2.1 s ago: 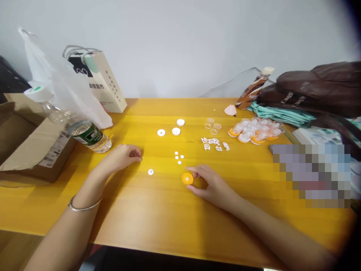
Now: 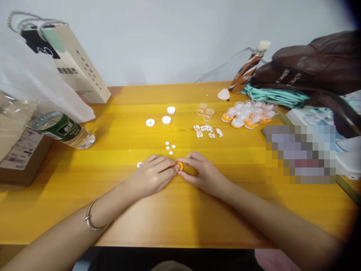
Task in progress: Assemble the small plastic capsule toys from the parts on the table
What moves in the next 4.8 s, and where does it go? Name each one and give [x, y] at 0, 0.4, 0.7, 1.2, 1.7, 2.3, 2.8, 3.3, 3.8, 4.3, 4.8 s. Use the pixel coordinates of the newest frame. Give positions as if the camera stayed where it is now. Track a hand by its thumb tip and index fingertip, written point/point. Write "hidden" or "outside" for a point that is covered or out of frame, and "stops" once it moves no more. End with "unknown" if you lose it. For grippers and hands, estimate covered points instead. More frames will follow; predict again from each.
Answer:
left hand: [173, 174]/[180, 171] [173, 174]/[179, 162] [173, 171]/[177, 162] [173, 170]/[177, 167] [173, 171]/[177, 168] [173, 171]/[178, 165] [173, 171]/[177, 169] [172, 171]/[178, 169] [173, 172]/[178, 169] [173, 172]/[177, 169] [169, 166]/[175, 161]
right hand: [182, 171]/[176, 163] [181, 172]/[175, 166] [182, 170]/[176, 165] [182, 170]/[178, 168] [182, 170]/[178, 168] [182, 170]/[179, 167] [183, 171]/[179, 170] [183, 172]/[179, 170] [183, 171]/[179, 172] [183, 171]/[180, 171] [183, 169]/[181, 166]

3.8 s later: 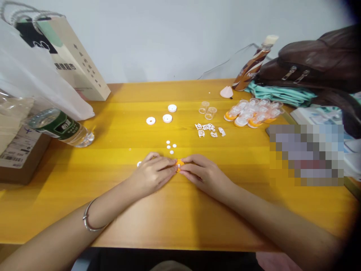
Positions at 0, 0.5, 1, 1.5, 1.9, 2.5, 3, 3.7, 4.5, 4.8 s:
small white gear: [171, 152] [171, 152] [171, 152] [170, 157] [174, 161] [179, 168] [179, 169] [178, 170] stops
left hand: [174, 172]/[179, 169] [174, 172]/[178, 169] [170, 165]/[176, 160] [169, 160]/[172, 158] [169, 163]/[168, 162] [173, 173]/[177, 171] [174, 174]/[179, 171] [173, 177]/[179, 171] [177, 179]/[179, 164] [177, 178]/[179, 163]
right hand: [184, 171]/[181, 172] [185, 171]/[181, 171] [185, 169]/[182, 166] [182, 171]/[178, 162] [182, 172]/[178, 164] [182, 172]/[178, 164] [181, 173]/[178, 164] [181, 175]/[180, 165] [182, 177]/[179, 165] [186, 153]/[184, 150]

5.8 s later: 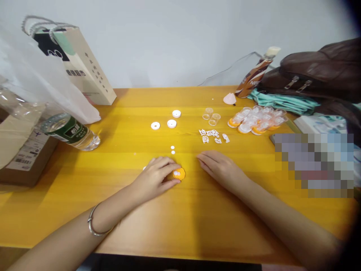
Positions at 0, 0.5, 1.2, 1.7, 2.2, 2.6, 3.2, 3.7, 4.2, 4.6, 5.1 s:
small white gear: [188, 154] [197, 156] [198, 163] [197, 162] [187, 170] [182, 174] stops
right hand: [202, 162]/[197, 161] [198, 159]/[195, 156] [200, 162]/[199, 163] [199, 160]/[198, 163] [193, 172]/[188, 172] [188, 177]/[183, 179] [187, 176]/[183, 179] [188, 180]/[185, 176] [188, 180]/[185, 180] [187, 180]/[186, 181] [186, 182]/[184, 170]

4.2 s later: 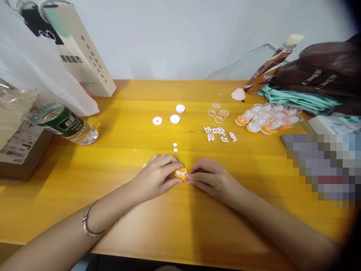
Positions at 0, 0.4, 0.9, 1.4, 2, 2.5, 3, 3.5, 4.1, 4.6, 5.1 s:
orange round toy base: [182, 174] [182, 174] [184, 172] [187, 173] [189, 172] [193, 169] [194, 170] [195, 169] [194, 171] [195, 173] [196, 174]
small white gear: [178, 172] [178, 173] [180, 172] [183, 171] [186, 172] [189, 169] [190, 170] [191, 169] [191, 170] hidden hidden
small white gear: [186, 175] [186, 174] [185, 175] [190, 175] [193, 175] [197, 171] [198, 171] [198, 171] [198, 172] hidden hidden
white round cover: [175, 119] [175, 119] [175, 119] [175, 119] [177, 119] [180, 156] [181, 159] [184, 164] [187, 168] [189, 174] [190, 176]
left hand: [181, 179]/[186, 168] [182, 181]/[185, 168] [182, 174]/[185, 173] [181, 174]/[186, 168] [180, 123]/[182, 117] [175, 155]/[184, 145] [176, 162]/[181, 148] [181, 169]/[189, 156] [182, 174]/[192, 160] [184, 179]/[197, 166] [184, 182]/[200, 171]
right hand: [191, 180]/[188, 180] [190, 180]/[189, 181] [189, 183]/[187, 170] [185, 185]/[185, 169] [189, 185]/[189, 167] [192, 180]/[193, 163] [195, 181]/[194, 163] [195, 181]/[194, 163] [194, 182]/[192, 163] [193, 183]/[191, 165] [192, 184]/[193, 172]

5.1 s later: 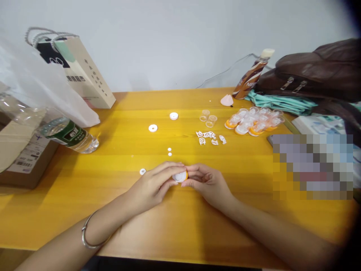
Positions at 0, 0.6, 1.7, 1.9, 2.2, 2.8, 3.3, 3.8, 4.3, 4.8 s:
white printed cartoon cutout: [222, 139] [222, 139] [222, 139] [222, 139] [224, 140] [183, 175] [182, 174] [186, 173] [182, 171] [180, 169]
left hand: [175, 182]/[188, 171] [176, 184]/[188, 173] [178, 184]/[183, 176] [176, 183]/[182, 176] [176, 184]/[183, 176] [179, 184]/[182, 167] [178, 178]/[182, 167] [181, 183]/[180, 178] [174, 175]/[176, 173] [172, 174]/[174, 172]
right hand: [183, 184]/[184, 173] [182, 184]/[183, 176] [196, 163]/[198, 158] [223, 138]/[225, 132] [224, 141]/[222, 139] [190, 173]/[195, 172] [182, 183]/[185, 171] [187, 177]/[191, 178] [198, 161]/[199, 154] [213, 145]/[214, 148]

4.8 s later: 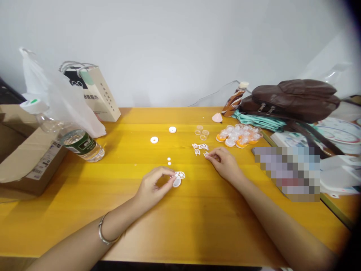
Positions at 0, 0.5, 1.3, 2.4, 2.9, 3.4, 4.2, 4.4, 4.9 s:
white printed cartoon cutout: [206, 154] [205, 156] [200, 160] [185, 179] [185, 180] [184, 181] [184, 180] [185, 180] [187, 180]
left hand: [173, 179]/[174, 177] [173, 180]/[175, 177] [173, 178]/[174, 176] [175, 182]/[179, 179] [174, 183]/[179, 182] [178, 186]/[180, 181] stops
right hand: [207, 156]/[208, 158] [205, 156]/[206, 157] [199, 162]/[199, 157] [185, 184]/[180, 177] [184, 184]/[178, 177] [183, 186]/[183, 181] [182, 185]/[181, 179] [184, 185]/[183, 179] [185, 185]/[187, 182]

